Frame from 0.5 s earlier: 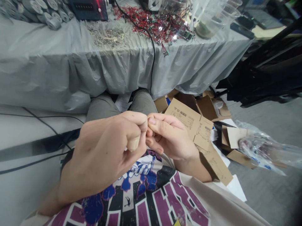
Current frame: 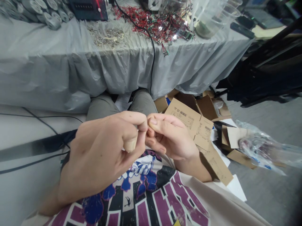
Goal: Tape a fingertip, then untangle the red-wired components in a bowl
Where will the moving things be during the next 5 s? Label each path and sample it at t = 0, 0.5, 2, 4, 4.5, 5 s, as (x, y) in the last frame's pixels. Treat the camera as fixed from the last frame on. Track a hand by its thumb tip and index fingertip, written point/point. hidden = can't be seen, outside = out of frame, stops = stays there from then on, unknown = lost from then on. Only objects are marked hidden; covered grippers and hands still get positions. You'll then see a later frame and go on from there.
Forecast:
left hand: (140, 132)/(131, 147) (141, 131)/(126, 153) (136, 137)/(131, 155) (131, 135)/(122, 153) unknown

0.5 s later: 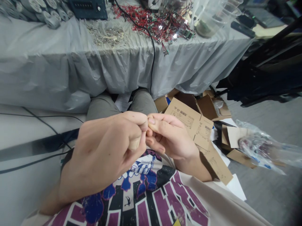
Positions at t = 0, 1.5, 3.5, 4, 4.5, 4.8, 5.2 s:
left hand: (141, 131)/(126, 152) (136, 136)/(132, 154) (131, 135)/(122, 153) unknown

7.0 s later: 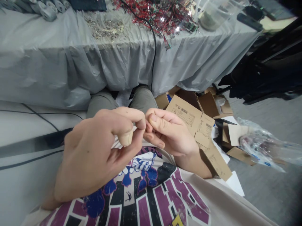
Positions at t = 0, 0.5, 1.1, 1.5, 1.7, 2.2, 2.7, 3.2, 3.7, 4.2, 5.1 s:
right hand: (151, 115)/(151, 132) (154, 134)/(140, 135) (154, 136)/(137, 134) (153, 137)/(138, 136) (151, 134)/(138, 138) (150, 134)/(138, 137) (152, 135)/(139, 136) (150, 136)/(139, 137) (147, 139)/(138, 137) (149, 138)/(138, 137) (145, 140)/(136, 137)

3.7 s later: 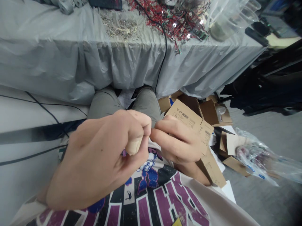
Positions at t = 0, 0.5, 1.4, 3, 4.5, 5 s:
left hand: (140, 134)/(125, 150) (140, 138)/(133, 141) (139, 133)/(119, 153) (149, 135)/(151, 120) unknown
right hand: (157, 139)/(148, 137) (159, 139)/(147, 137) (155, 141)/(145, 137) (161, 120)/(157, 138) (158, 118)/(159, 142) (155, 117)/(157, 141)

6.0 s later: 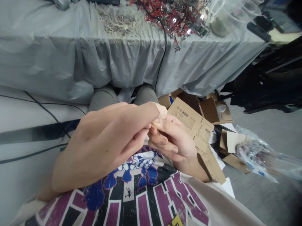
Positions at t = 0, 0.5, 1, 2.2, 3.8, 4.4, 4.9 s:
left hand: (141, 127)/(152, 126) (140, 128)/(137, 139) (140, 129)/(136, 141) (135, 131)/(126, 145) (144, 131)/(144, 138) (147, 133)/(150, 117) unknown
right hand: (153, 115)/(153, 134) (152, 115)/(153, 135) (151, 115)/(152, 134) (152, 115)/(153, 134) (151, 119)/(158, 137) (151, 117)/(158, 141) (152, 118)/(156, 139)

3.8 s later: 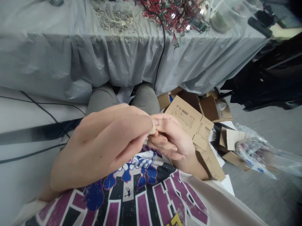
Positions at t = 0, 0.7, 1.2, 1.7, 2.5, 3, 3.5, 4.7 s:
left hand: (142, 131)/(142, 138) (145, 132)/(148, 117) unknown
right hand: (149, 118)/(157, 137) (149, 117)/(157, 140) (150, 117)/(155, 138) (146, 116)/(155, 137) (147, 117)/(152, 134) (149, 116)/(151, 136) (147, 117)/(149, 136) (149, 115)/(151, 133)

